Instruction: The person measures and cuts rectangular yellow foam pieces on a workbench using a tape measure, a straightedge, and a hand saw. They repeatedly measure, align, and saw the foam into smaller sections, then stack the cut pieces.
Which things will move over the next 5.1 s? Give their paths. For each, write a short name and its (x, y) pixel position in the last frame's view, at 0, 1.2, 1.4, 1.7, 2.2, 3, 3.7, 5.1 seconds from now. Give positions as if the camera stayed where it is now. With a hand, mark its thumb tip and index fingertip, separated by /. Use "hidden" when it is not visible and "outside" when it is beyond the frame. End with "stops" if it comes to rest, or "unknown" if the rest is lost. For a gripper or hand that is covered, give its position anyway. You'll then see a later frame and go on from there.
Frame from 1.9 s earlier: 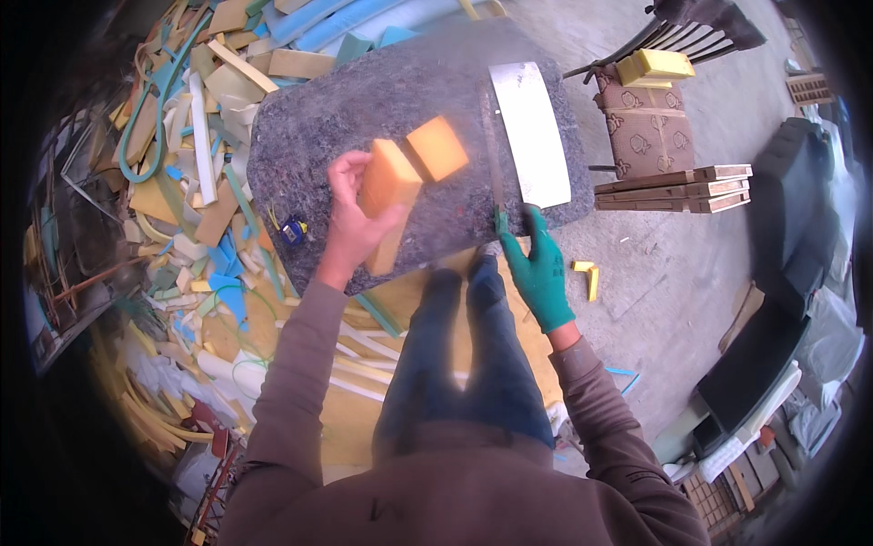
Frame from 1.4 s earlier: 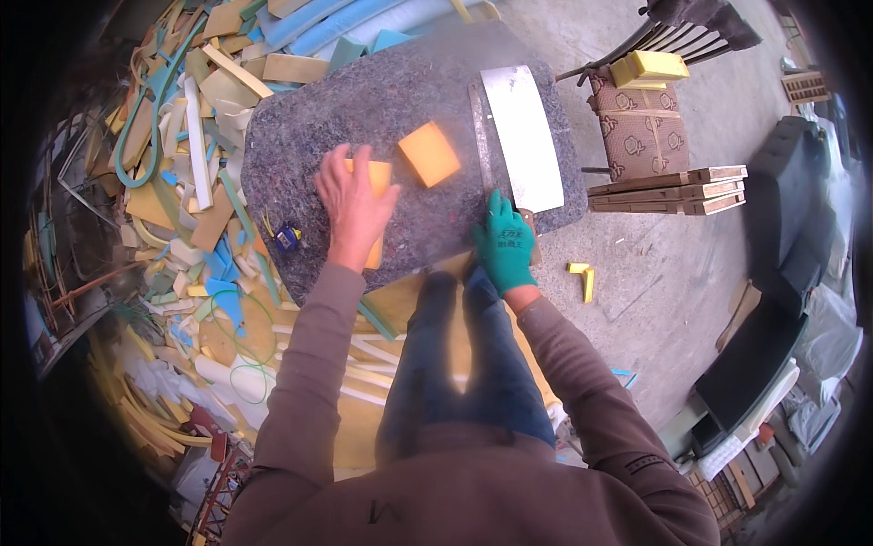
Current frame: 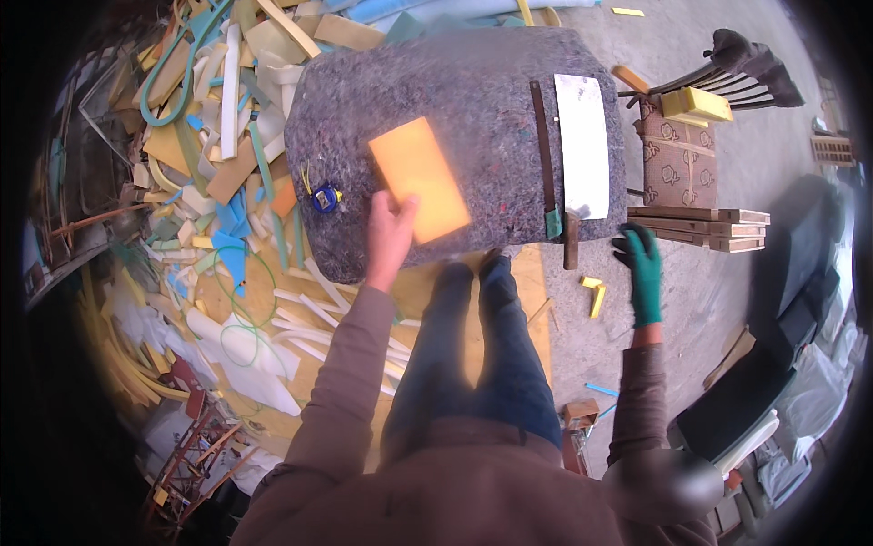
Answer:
wide-bladed knife with wooden handle: (581, 157) (581, 157) (581, 157) (585, 155) (590, 155) (635, 165) (468, 196) (441, 196)
blue tape measure: (326, 199) (399, 277) (367, 259) (354, 224) (363, 207) (355, 211) (357, 211) (344, 211)
left hand: (414, 199)/(402, 195) (414, 277)/(404, 270) (382, 257)/(382, 251) (369, 215)/(366, 215) (375, 200)/(371, 200) (368, 204)/(365, 203) (369, 203)/(366, 203) (354, 204)/(353, 204)
right hand: (629, 235)/(627, 223) (431, 263)/(434, 269) (468, 227)/(462, 234) (561, 241)/(581, 227) (570, 250)/(599, 223) (595, 286)/(593, 267) (495, 288)/(501, 262) (473, 290)/(483, 263)

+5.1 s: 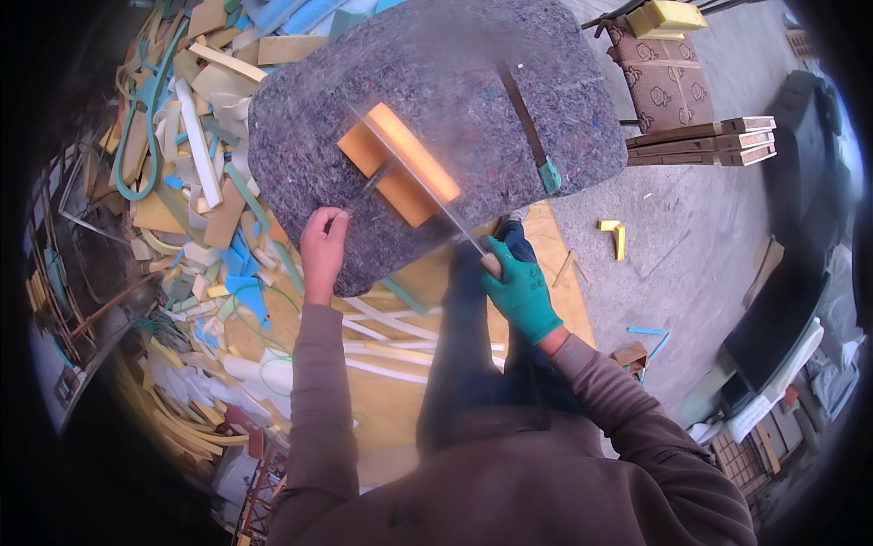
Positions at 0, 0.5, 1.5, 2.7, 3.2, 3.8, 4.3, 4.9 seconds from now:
wide-bladed knife with wooden handle: (420, 183) (418, 181) (419, 183) (396, 156) (382, 146) (377, 137) (460, 208) (436, 188)
blue tape measure: (331, 225) (305, 218) (320, 229) stops
left hand: (340, 215)/(339, 215) (310, 204)/(302, 202) (418, 202)/(376, 138) (423, 201)/(370, 133) (427, 201)/(376, 132) (431, 196)/(375, 126) (431, 204)/(382, 130) (428, 199)/(382, 135)
right hand: (482, 269)/(486, 238) (477, 273)/(482, 240) (482, 276)/(486, 239) (461, 244)/(472, 218) (453, 230)/(455, 203) (449, 218)/(451, 193) (516, 295)/(519, 271) (502, 276)/(503, 246)

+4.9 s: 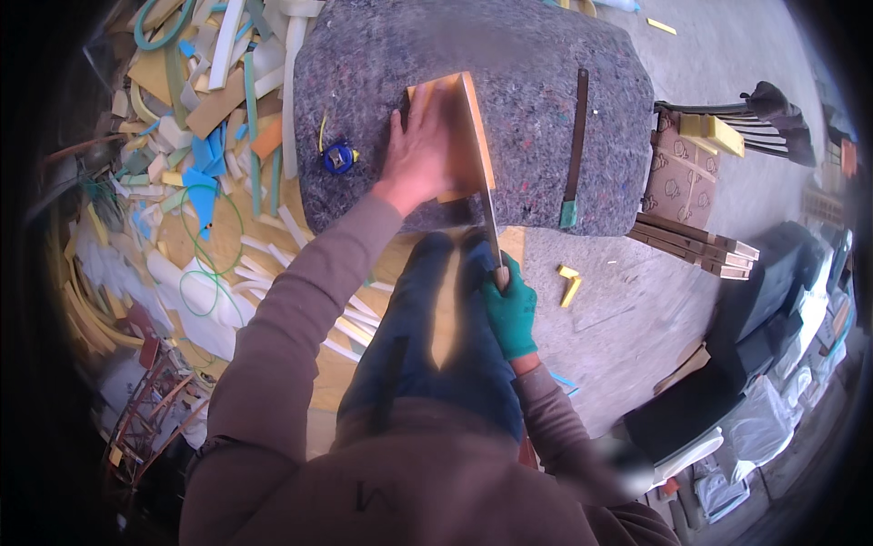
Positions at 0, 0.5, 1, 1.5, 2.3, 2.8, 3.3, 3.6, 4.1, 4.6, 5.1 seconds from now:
wide-bladed knife with wooden handle: (482, 175) (487, 176) (482, 155) (496, 249) (484, 131) (471, 111) (483, 206) (485, 189) (473, 143) (466, 146) (477, 165)
right hand: (486, 280)/(498, 253) (492, 286)/(503, 261) (490, 260)/(499, 240) (500, 338)/(505, 322) (492, 240)/(494, 231) (484, 221)/(492, 214) (490, 302)/(495, 296) (492, 297)/(495, 282) (481, 246)/(489, 243) (479, 246)/(488, 240) (489, 272)/(493, 261)

